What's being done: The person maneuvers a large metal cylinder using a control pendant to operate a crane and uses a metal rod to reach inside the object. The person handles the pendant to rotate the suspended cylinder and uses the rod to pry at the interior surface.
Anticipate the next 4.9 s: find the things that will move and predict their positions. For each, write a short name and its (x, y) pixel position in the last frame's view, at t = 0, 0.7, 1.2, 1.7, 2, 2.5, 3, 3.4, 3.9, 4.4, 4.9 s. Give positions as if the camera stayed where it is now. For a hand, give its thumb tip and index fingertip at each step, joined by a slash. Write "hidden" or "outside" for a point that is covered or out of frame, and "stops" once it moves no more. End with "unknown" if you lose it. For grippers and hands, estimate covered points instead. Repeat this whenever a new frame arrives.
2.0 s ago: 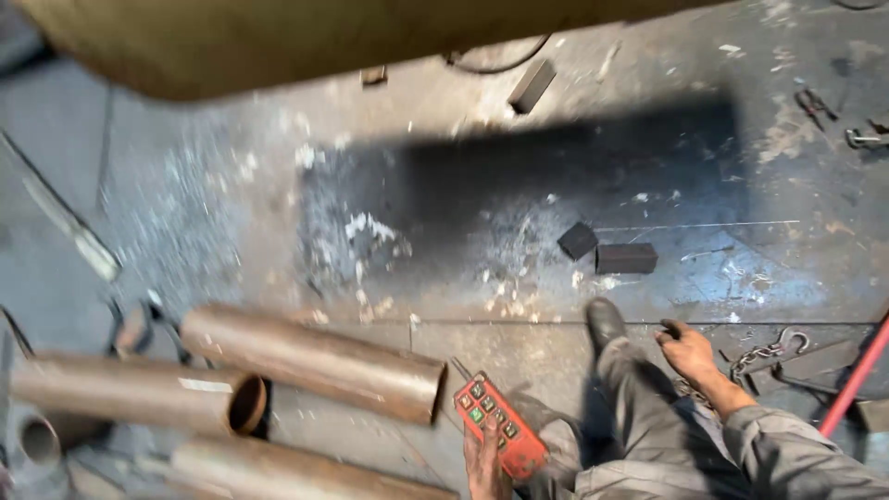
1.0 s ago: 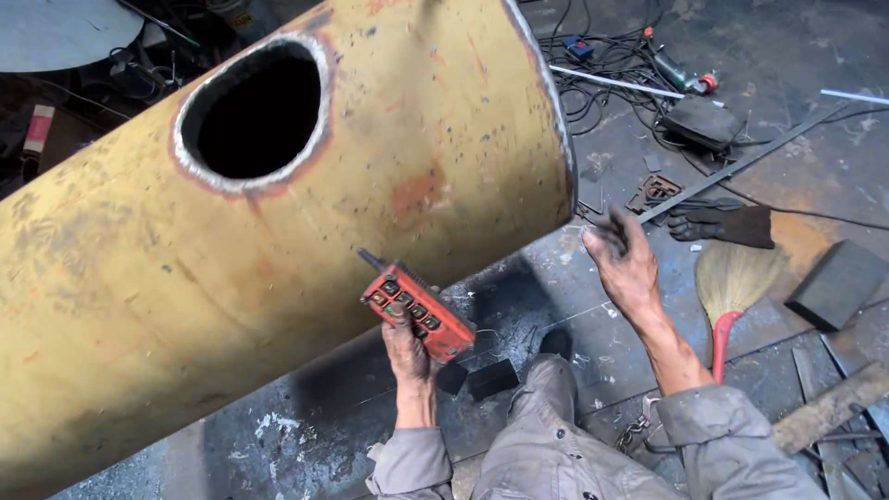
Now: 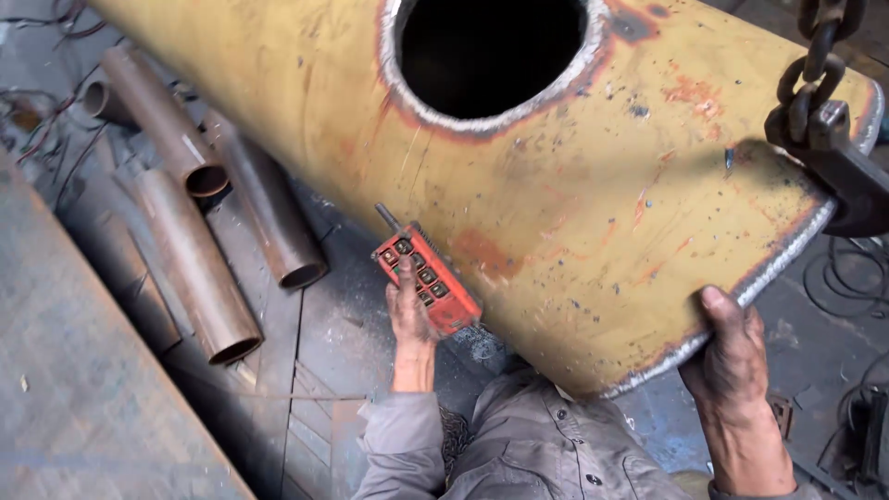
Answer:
large yellow steel cylinder with round hole: (486, 146) (538, 130) (630, 136) (676, 129) (681, 154) (652, 121) (601, 133) (556, 158) (525, 177) (529, 193) (569, 202)
red crane control pendant: (426, 282) (488, 431) (499, 456) (585, 439) (640, 439) (665, 441) (645, 464) (626, 485) outside (577, 499) outside
left hand: (402, 265)/(420, 256) (456, 415)/(468, 392) (464, 439)/(476, 414) (570, 424)/(560, 406) (627, 426)/(613, 410) (652, 423)/(636, 407) (630, 444)/(618, 428) (607, 464)/(598, 450) (577, 485)/(567, 469) (560, 478)/(549, 460) (543, 486)/(534, 467)
right hand: (709, 295)/(696, 264) (708, 225)/(687, 183) (834, 169)/(777, 127) outside/(864, 100) outside outside/(887, 116) (741, 214)/(717, 200) (635, 266)/(620, 261) (569, 295)/(561, 289) (561, 303)/(560, 298) (605, 287)/(601, 284)

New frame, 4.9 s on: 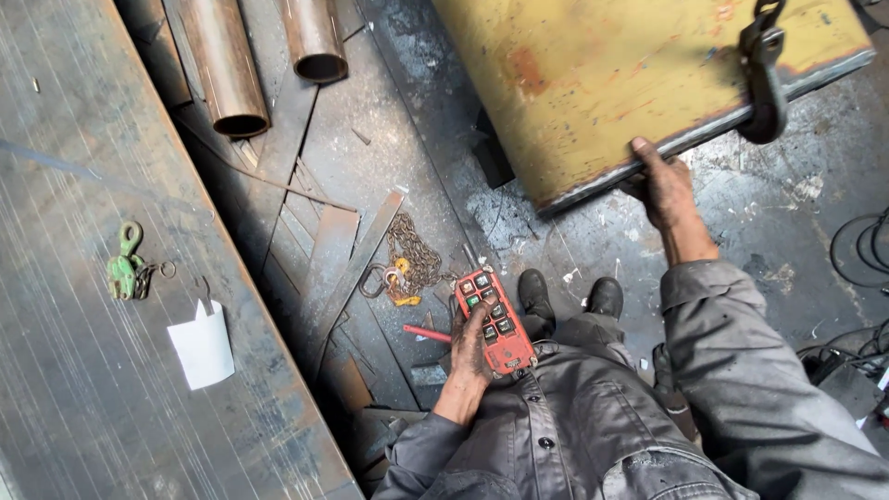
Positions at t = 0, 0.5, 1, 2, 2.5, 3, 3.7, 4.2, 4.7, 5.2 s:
large yellow steel cylinder with round hole: (639, 69) (665, 101) (731, 81) (782, 28) (726, 30) (647, 51) (611, 83) (614, 88) (609, 84) (606, 89)
red crane control pendant: (495, 322) (488, 332) (531, 312) (678, 251) (675, 243) (637, 247) (599, 254) (594, 259) (599, 262) (596, 274)
dark steel lifting hook on chain: (764, 94) (764, 94) (764, 94) outside outside (754, 38) (678, 88) (678, 100) (670, 110) (669, 117)
left hand: (490, 300)/(489, 287) (487, 311)/(486, 302) (531, 291)/(530, 283) (680, 226)/(670, 222) (676, 220)/(668, 218) (634, 222)/(626, 222) (598, 232)/(592, 235) (593, 237)/(589, 238) (597, 240)/(592, 240) (594, 251)/(591, 252)
right hand: (638, 144)/(634, 146) (703, 151)/(707, 159) (860, 139)/outside (879, 49)/outside (792, 70)/(809, 44) (699, 102)/(723, 76) (653, 130)/(672, 105) (659, 134)/(678, 106) (650, 141)/(671, 115) (654, 141)/(674, 114)

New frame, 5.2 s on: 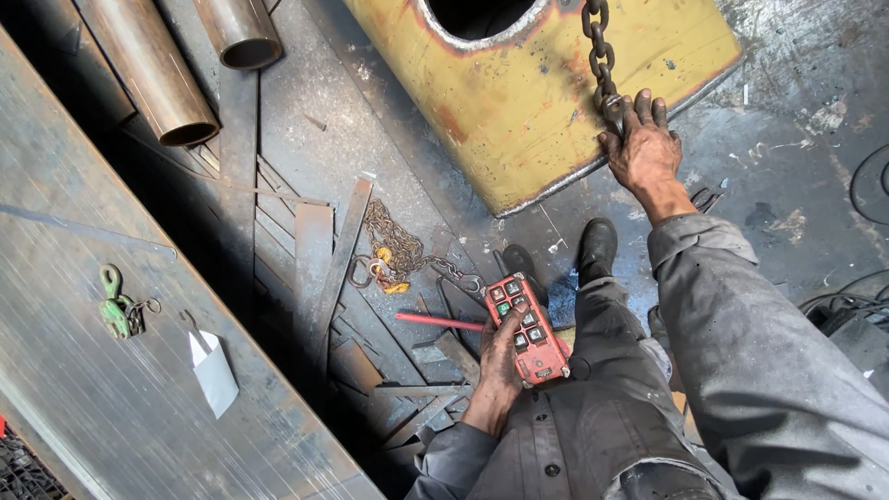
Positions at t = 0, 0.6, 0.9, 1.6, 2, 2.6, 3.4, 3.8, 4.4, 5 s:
large yellow steel cylinder with round hole: (542, 76) (539, 115) (519, 97) (471, 32) outside outside outside outside outside outside
red crane control pendant: (525, 329) (464, 327) (400, 283) (349, 124) outside outside outside outside outside outside
dark steel lifting hook on chain: (613, 114) (648, 124) stops
left hand: (521, 306)/(523, 298) (457, 308)/(465, 301) (395, 265)/(402, 257) (350, 101)/(359, 107) outside outside outside outside outside outside
right hand: (603, 138)/(628, 97) (604, 160)/(645, 121) (529, 133)/(574, 104) (557, 17)/(603, 22) outside outside/(603, 6) (554, 0)/(606, 3) outside/(608, 3) outside/(597, 3) (544, 3)/(593, 14)

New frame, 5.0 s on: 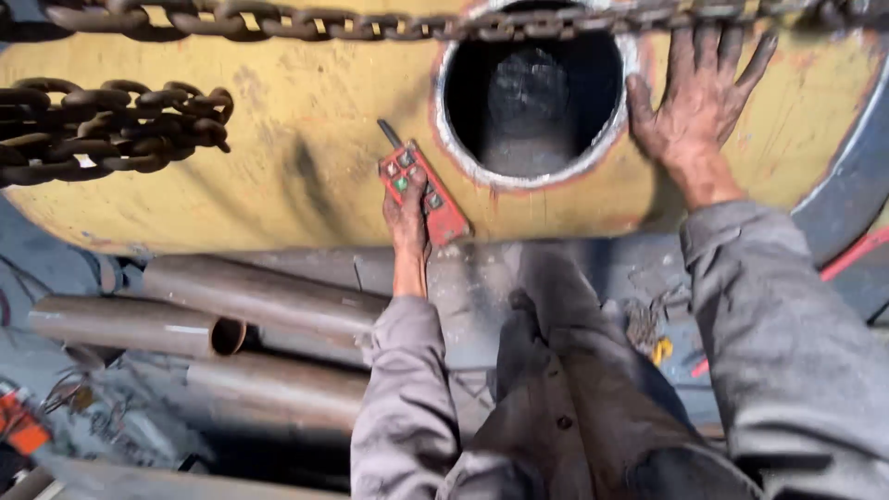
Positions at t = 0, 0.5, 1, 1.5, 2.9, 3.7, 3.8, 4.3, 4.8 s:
large yellow steel cylinder with round hole: (431, 118) (562, 213) stops
red crane control pendant: (424, 194) (430, 199) (531, 346) (614, 365) outside (804, 435) (821, 421) outside outside
dark steel lifting hook on chain: (854, 14) (854, 14) (854, 14) (854, 14) (885, 219) hidden hidden hidden hidden
left hand: (416, 174)/(413, 161) (423, 181)/(417, 168) (520, 324)/(522, 315) (590, 338)/(582, 318) (848, 429)/(819, 379) (767, 463)/(749, 408) (781, 448)/(764, 396) outside outside
right hand: (634, 88)/(685, 32) (642, 82)/(691, 15) (642, 83)/(686, 23) (747, 65)/(773, 14) outside outside outside outside outside

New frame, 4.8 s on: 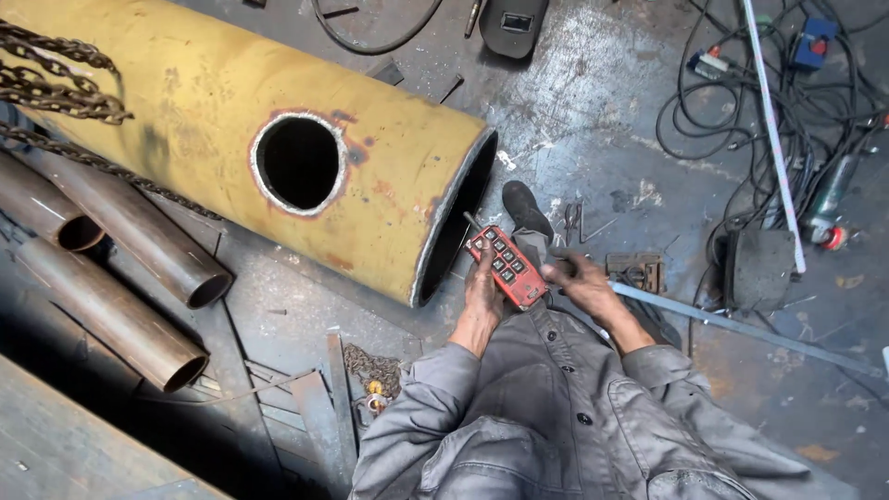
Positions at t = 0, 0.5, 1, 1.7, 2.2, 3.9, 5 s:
red crane control pendant: (507, 267) (511, 116) (543, 122) (554, 192) (520, 246) hidden (550, 181)
long metal pry rod: hidden hidden hidden (429, 397) (429, 397) (466, 384) (528, 297)
left hand: (484, 241)/(501, 240) (502, 155)/(501, 160) (594, 291)/(589, 285) (662, 373)/(657, 361) (539, 366)/(535, 364) (464, 386)/(462, 392) (520, 308)/(517, 310)
right hand: (546, 271)/(554, 252) (523, 156)/(537, 121) (559, 143)/(558, 120) (572, 208)/(567, 188) (533, 260)/(536, 239) unknown

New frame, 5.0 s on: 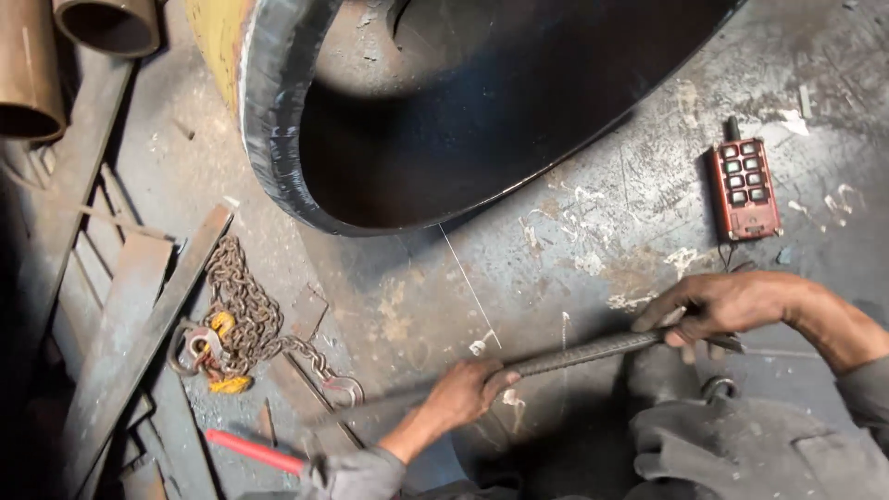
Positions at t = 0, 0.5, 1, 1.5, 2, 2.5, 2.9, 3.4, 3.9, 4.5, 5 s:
long metal pry rod: (542, 364) (522, 340) (650, 277) (620, 232) (567, 216) (532, 230) (482, 247) (493, 239) (522, 226) (538, 224) (590, 190)
left hand: (516, 376)/(506, 373) (664, 381)/(637, 370) (652, 289)/(647, 256) (603, 247)/(593, 209) (570, 191)/(553, 190) (546, 198)/(528, 208) (501, 206)/(490, 214) (526, 220)/(511, 226) (555, 217)/(545, 218) (578, 209)/(571, 209) (626, 196)/(621, 194)
right hand: (669, 350)/(637, 331) (817, 430)/(782, 413) (800, 367)/(803, 344) (709, 292)/(713, 274) (668, 299)/(667, 272) (639, 306)/(644, 288) (559, 314)/(555, 296) (565, 329)/(563, 341) (575, 324)/(577, 338) (590, 328)/(596, 351) (641, 312)/(642, 340)

